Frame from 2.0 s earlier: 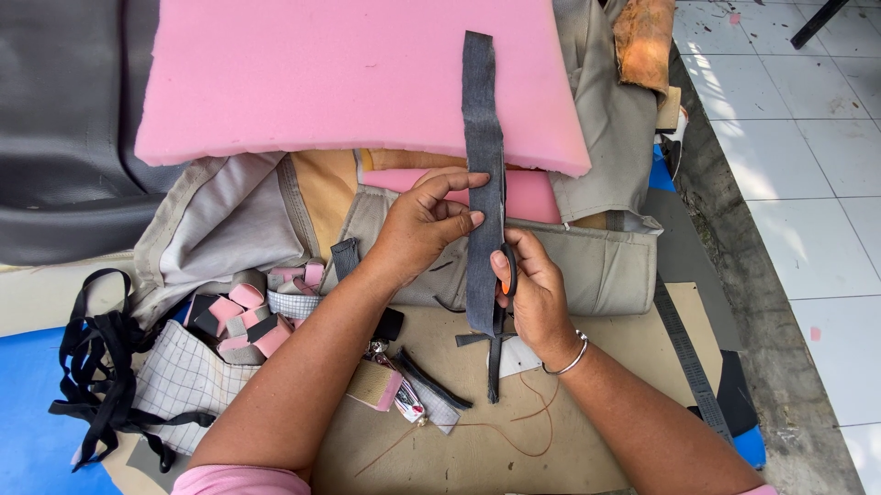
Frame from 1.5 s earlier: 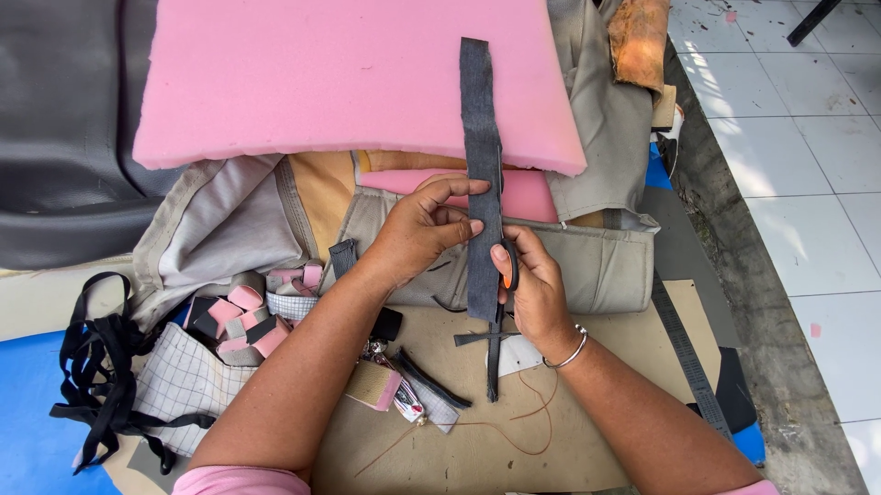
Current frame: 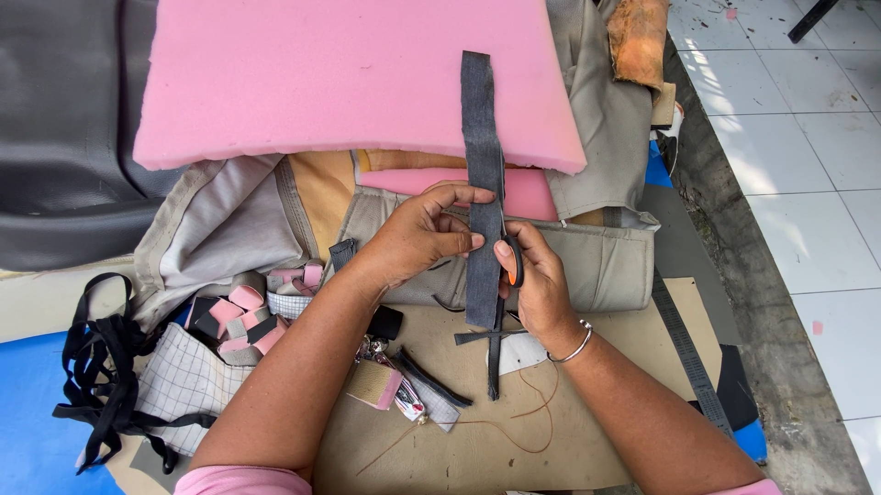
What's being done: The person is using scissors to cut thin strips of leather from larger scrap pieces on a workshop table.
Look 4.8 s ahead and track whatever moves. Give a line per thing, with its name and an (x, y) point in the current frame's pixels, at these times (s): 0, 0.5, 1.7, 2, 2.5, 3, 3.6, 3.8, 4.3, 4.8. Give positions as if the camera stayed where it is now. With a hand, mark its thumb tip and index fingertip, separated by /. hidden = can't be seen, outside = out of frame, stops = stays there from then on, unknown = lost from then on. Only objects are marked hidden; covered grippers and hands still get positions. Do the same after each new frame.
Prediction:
dark gray leather strip: (485, 198) (486, 201) (479, 199) (485, 203) (485, 203) (487, 206) (477, 204) (473, 204) (476, 212) (473, 214)
left hand: (479, 244)/(485, 202) (484, 244)/(490, 201) (479, 210)/(471, 165) (486, 221)/(481, 172) (486, 225)/(483, 166) (484, 232)/(482, 173) (476, 223)/(471, 177) (465, 210)/(463, 181) (463, 219)/(465, 181) (472, 213)/(468, 179)

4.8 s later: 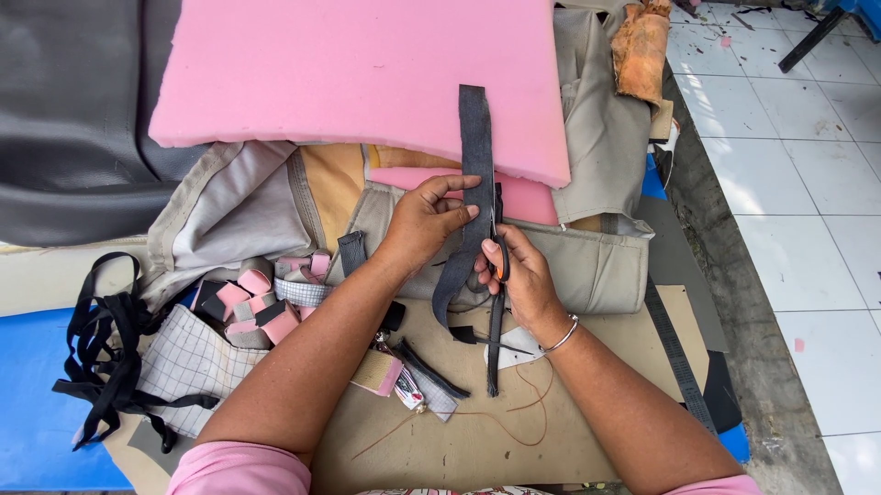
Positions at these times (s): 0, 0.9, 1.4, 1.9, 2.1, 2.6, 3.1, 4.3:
dark gray leather strip: (479, 212) (475, 212) (478, 215) (474, 219) (475, 219) (475, 217) (481, 218) (433, 240)
scissors with black and orange handles: (496, 231) (491, 227) (493, 228) (492, 232) (495, 234) (495, 238) (501, 230) (453, 251)
left hand: (478, 211)/(476, 179) (469, 209)/(466, 178) (473, 212)/(471, 180) (485, 218)/(478, 181) (488, 216)/(478, 178) (484, 217)/(480, 173) (486, 224)/(480, 145) (439, 234)/(433, 201)
right hand: (487, 241)/(480, 233) (484, 236)/(474, 231) (487, 237)/(478, 234) (487, 241)/(479, 236) (487, 240)/(479, 236) (488, 244)/(480, 239) (493, 241)/(487, 233) (450, 269)/(442, 263)

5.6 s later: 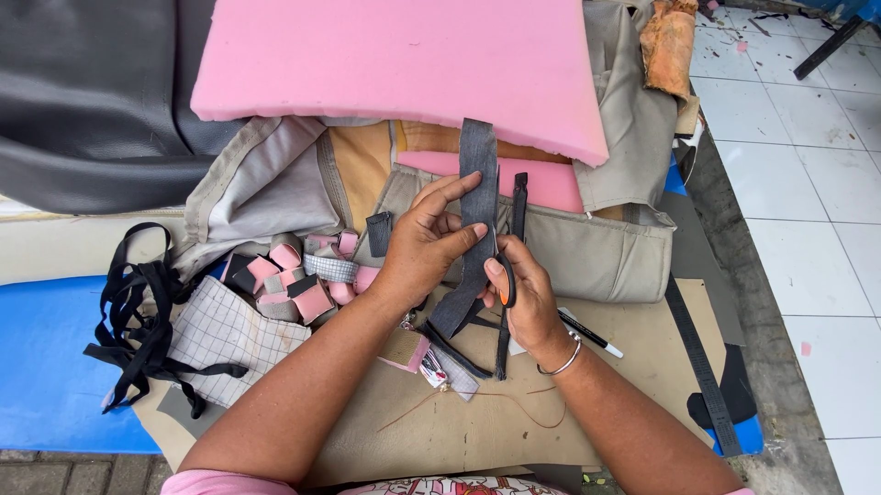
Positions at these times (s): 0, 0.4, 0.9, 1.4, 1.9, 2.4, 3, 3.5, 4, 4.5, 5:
dark gray leather strip: (478, 230) (476, 228) (479, 228) (470, 229) (475, 229) (476, 239) (467, 250) (465, 251) (455, 249) stops
scissors with black and orange handles: (498, 252) (497, 254) (500, 250) (490, 251) (496, 249) (496, 254) (488, 251) (481, 248) (473, 243) stops
left hand: (480, 229)/(470, 177) (480, 226)/(470, 176) (482, 230)/(472, 179) (472, 225)/(462, 175) (478, 226)/(463, 176) (477, 226)/(463, 174) (473, 215)/(466, 180) (459, 211)/(454, 174) (458, 209)/(448, 175) stops
right hand: (489, 260)/(480, 248) (488, 264)/(479, 252) (488, 262)/(480, 248) (481, 264)/(472, 245) (491, 259)/(479, 245) (487, 262)/(477, 248) (478, 269)/(476, 249) (474, 272)/(477, 238) stops

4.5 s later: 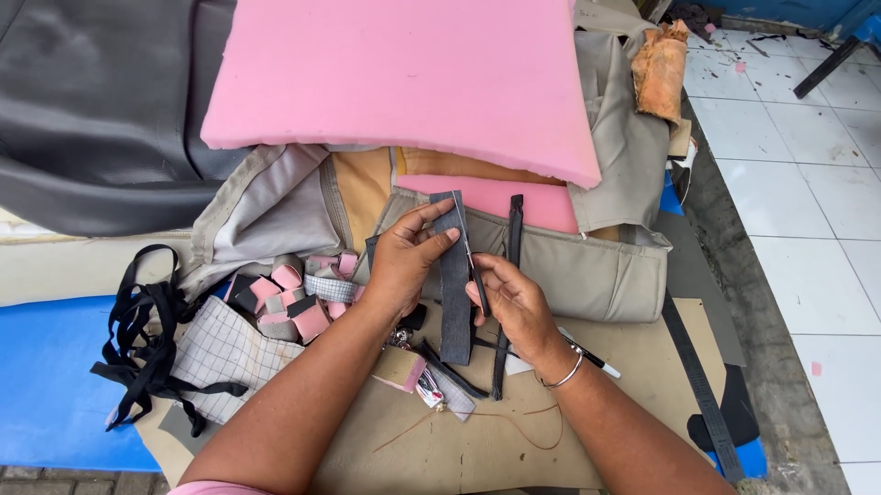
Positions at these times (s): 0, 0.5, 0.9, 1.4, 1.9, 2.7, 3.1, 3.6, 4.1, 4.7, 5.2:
dark gray leather strip: (453, 274) (450, 275) (448, 277) (444, 277) (444, 279) (462, 273) (467, 272) (468, 267) (474, 267) (477, 269) (467, 259)
scissors with black and orange handles: (472, 263) (468, 266) (467, 267) (465, 268) (467, 268) (478, 270) (485, 266) (487, 266) (493, 264) (497, 262) (505, 259)
left hand: (459, 235)/(448, 204) (453, 236)/(442, 202) (452, 240)/(441, 205) (449, 238)/(439, 201) (451, 242)/(440, 201) (460, 237)/(445, 199) (467, 244)/(456, 206) (468, 246)/(459, 209) (479, 255)/(470, 210) (482, 264)/(471, 208) (462, 238)/(459, 203)
right hand: (471, 288)/(468, 260) (466, 288)/(462, 260) (467, 291)/(463, 262) (463, 290)/(457, 264) (462, 288)/(458, 264) (469, 285)/(469, 263) (476, 281)/(473, 264) (479, 280)/(476, 262) (484, 278)/(483, 260) (486, 270)/(482, 254) (496, 273)/(493, 252)

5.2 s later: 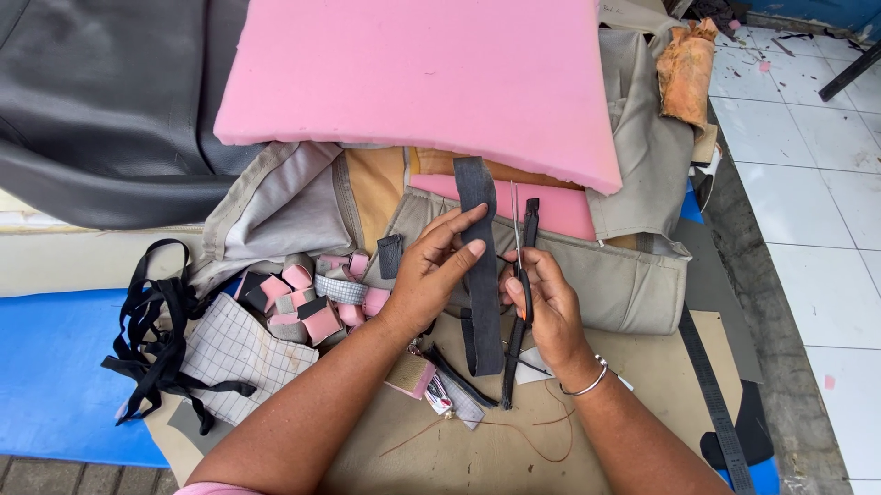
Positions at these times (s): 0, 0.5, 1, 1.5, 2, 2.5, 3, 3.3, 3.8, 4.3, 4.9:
dark gray leather strip: (482, 264) (477, 264) (481, 263) (489, 268) (495, 266) (498, 270) (501, 272) (497, 263) (505, 273) (506, 276) (478, 273)
scissors with black and orange handles: (520, 265) (506, 273) (502, 273) (508, 273) (516, 269) (520, 270) (523, 264) (516, 270) (523, 269) (524, 272) (501, 264)
left hand: (478, 243)/(476, 207) (464, 229)/(463, 199) (470, 243)/(461, 190) (479, 249)/(471, 197) (489, 257)/(483, 206) (491, 263)/(486, 211) (493, 270)/(491, 214) (487, 264)/(483, 208) (498, 272)/(494, 216) (498, 279)/(499, 224) (477, 241)/(480, 216)
right hand: (511, 279)/(508, 257) (500, 286)/(497, 262) (496, 290)/(494, 268) (497, 286)/(496, 265) (504, 282)/(504, 265) (510, 279)/(508, 262) (513, 276)/(515, 255) (501, 281)/(504, 254) (508, 281)/(512, 260) (510, 283)/(512, 261) (488, 284)/(497, 253)

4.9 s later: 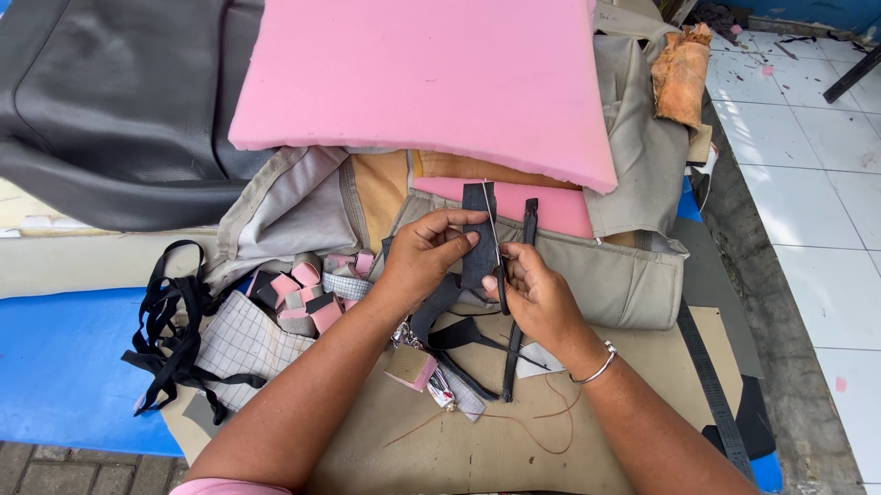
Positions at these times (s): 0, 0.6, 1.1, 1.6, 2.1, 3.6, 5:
dark gray leather strip: (476, 269) (476, 261) (473, 271) (465, 269) (457, 271) (471, 263) (478, 273)
scissors with black and orange handles: (498, 261) (498, 232) (498, 251) (489, 245) (501, 244) (498, 252) (496, 249)
left hand: (475, 238)/(477, 215) (476, 205)/(469, 189) (482, 226)/(473, 193) (472, 221)/(461, 183) (456, 200)/(464, 188) (461, 212)/(451, 183) (479, 219)/(468, 193)
right hand: (486, 280)/(495, 250) (501, 254)/(501, 224) (497, 265)/(496, 241) (496, 255)/(488, 242) (517, 251)/(501, 246) (489, 277)/(499, 243) (485, 266)/(499, 242)

